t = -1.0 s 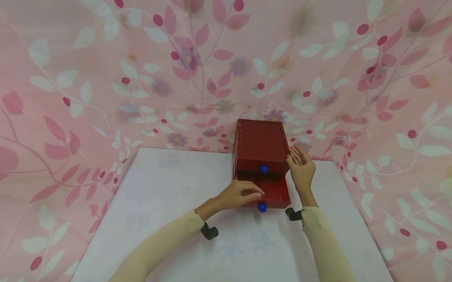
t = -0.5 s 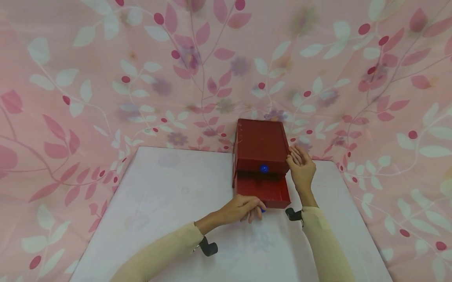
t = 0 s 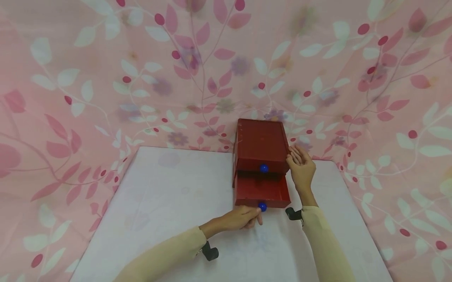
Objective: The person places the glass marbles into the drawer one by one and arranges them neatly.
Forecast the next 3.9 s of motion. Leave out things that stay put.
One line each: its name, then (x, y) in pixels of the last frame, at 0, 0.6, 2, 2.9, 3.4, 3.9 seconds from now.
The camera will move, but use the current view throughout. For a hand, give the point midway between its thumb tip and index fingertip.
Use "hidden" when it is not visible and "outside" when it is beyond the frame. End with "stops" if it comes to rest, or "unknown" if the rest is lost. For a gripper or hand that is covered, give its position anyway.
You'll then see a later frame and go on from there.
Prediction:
red drawer with blue knob: (263, 195) (262, 195) (262, 188) (261, 182) (261, 180) (260, 178)
left hand: (260, 219) (262, 215) (262, 203) (261, 194) (261, 190) (260, 185)

